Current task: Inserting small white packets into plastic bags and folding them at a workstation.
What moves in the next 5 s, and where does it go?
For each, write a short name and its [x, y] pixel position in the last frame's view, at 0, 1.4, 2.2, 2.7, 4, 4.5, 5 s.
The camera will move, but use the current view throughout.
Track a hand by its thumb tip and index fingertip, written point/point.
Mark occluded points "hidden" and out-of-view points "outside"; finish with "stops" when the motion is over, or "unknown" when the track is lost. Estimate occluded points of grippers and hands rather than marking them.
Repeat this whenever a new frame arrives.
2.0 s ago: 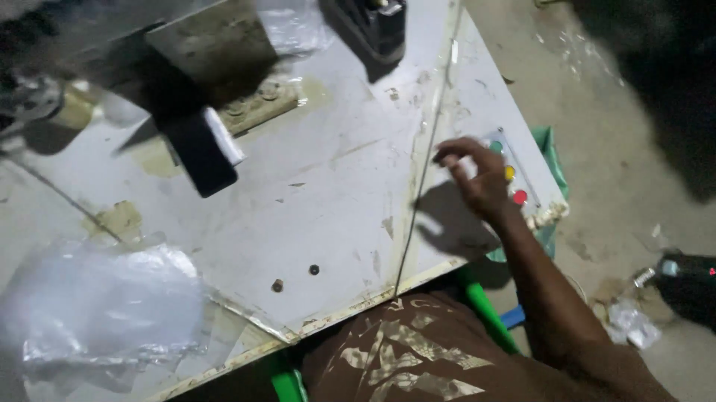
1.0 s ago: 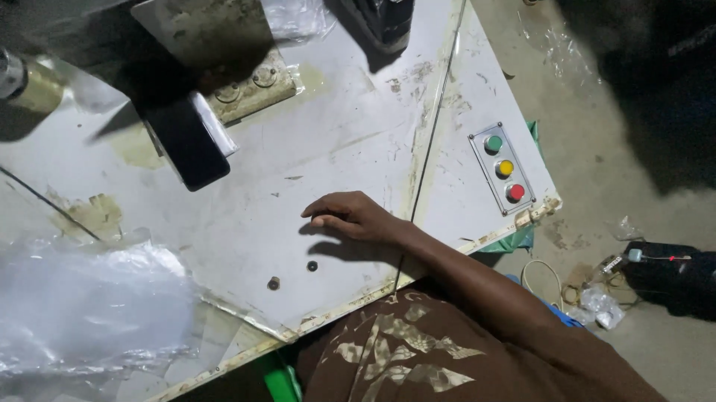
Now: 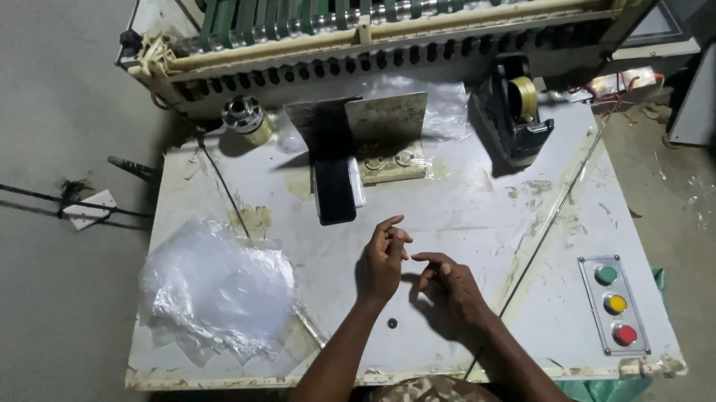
white stack of thin plastic bags: hidden hidden hidden hidden [372, 324] [335, 294] [421, 301]
white stack of thin plastic bags: [439, 108] [439, 108] [439, 108] [433, 92] [454, 297] [507, 243] [500, 243]
left hand: [400, 233]/[402, 220] [395, 233]/[400, 222] [402, 238]/[399, 223] [411, 243]/[409, 228] [344, 326]/[351, 327] [311, 289]/[317, 283] [411, 289]/[392, 277]
right hand: [443, 265]/[411, 257] [441, 261]/[425, 285] [471, 170]/[462, 164] [427, 89]/[429, 95] [416, 312]/[420, 296] [501, 232]/[508, 239] [418, 295]/[446, 290]

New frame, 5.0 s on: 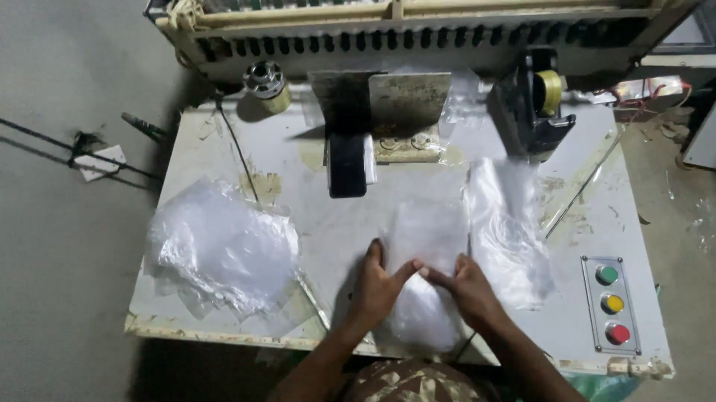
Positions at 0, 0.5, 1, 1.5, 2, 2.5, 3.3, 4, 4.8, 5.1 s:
white stack of thin plastic bags: [425, 274] [423, 365] [402, 372] [442, 276] [449, 263] [347, 260] [463, 276] [399, 273] [401, 291] [416, 291]
clear plastic bag: hidden hidden hidden hidden hidden [280, 273] [435, 261] [403, 275] [401, 289] [416, 286]
left hand: [418, 258]/[398, 248] [382, 379]/[399, 375] [366, 364]/[381, 349] [395, 275]/[393, 252] [268, 255]/[261, 238] [243, 274]/[259, 270] [399, 286]/[400, 257] [450, 326]/[461, 304] [403, 295]/[397, 258] [397, 293]/[385, 261]
right hand: [422, 267]/[450, 267] [435, 361]/[403, 347] [424, 384]/[402, 358] [437, 291]/[432, 282] [426, 275]/[429, 258] [333, 282]/[334, 266] [459, 299]/[455, 269] [431, 289]/[422, 288] [400, 317]/[397, 271] [428, 291]/[428, 261]

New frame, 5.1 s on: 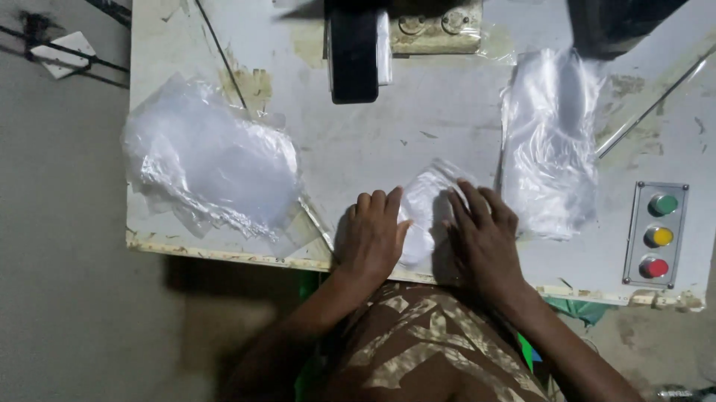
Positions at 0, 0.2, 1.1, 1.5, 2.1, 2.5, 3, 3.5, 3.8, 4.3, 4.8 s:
white stack of thin plastic bags: [431, 218] [434, 230] [434, 195] [425, 188] [449, 189] [485, 236] [547, 184] stops
white stack of thin plastic bags: [552, 143] [552, 143] [552, 143] [552, 143] [552, 143] [552, 143] [553, 148] [491, 273] [428, 292] [435, 307] [437, 218]
clear plastic bag: [431, 212] [436, 221] [434, 195] [425, 188] [449, 189] [485, 236] [547, 184] stops
left hand: [410, 226]/[398, 190] [427, 223]/[419, 185] [420, 198]/[436, 177] [406, 217]/[437, 201] [442, 209]/[462, 201] [474, 225]/[494, 211] [530, 135]/[501, 127] [424, 229]/[459, 221] [394, 321]/[398, 328] [400, 323]/[401, 290] [390, 237]/[387, 192]
right hand: [445, 226]/[449, 193] [447, 222]/[447, 192] [452, 187]/[448, 176] outside [610, 85]/[614, 65] [494, 227]/[523, 221] [557, 130]/[583, 131] [547, 272]/[494, 249] [453, 314]/[436, 286] [462, 291]/[433, 293] [443, 227]/[446, 215]

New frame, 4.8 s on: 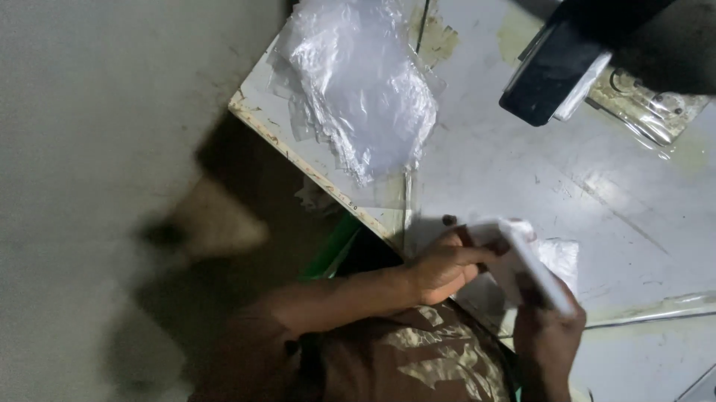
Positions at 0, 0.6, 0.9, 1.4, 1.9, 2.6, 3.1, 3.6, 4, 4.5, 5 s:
white stack of thin plastic bags: [517, 266] [594, 243] [450, 234] [586, 257] [534, 229] [536, 248] [534, 273] [515, 303] [512, 302] [521, 281] [590, 244]
clear plastic bag: hidden [377, 134] [404, 170] [558, 220] [536, 232] [539, 246] [540, 267] [519, 300] [514, 303] [522, 281] [590, 244]
left hand: [493, 259]/[507, 218] [386, 151]/[388, 153] [420, 186]/[428, 183] [536, 239]/[564, 220] [571, 316]/[602, 323] [527, 265]/[555, 224] [524, 266]/[540, 216] [516, 283]/[519, 280] [517, 279]/[530, 271] [529, 265]/[547, 255] [549, 255]/[595, 260]
right hand: [536, 280]/[540, 271] [574, 257]/[600, 247] [448, 248]/[450, 227] [585, 255]/[585, 235] [549, 277]/[548, 270] [514, 270]/[553, 237] [542, 277]/[570, 251] [538, 289]/[535, 288] [535, 300]/[530, 285] [554, 275]/[552, 268] outside

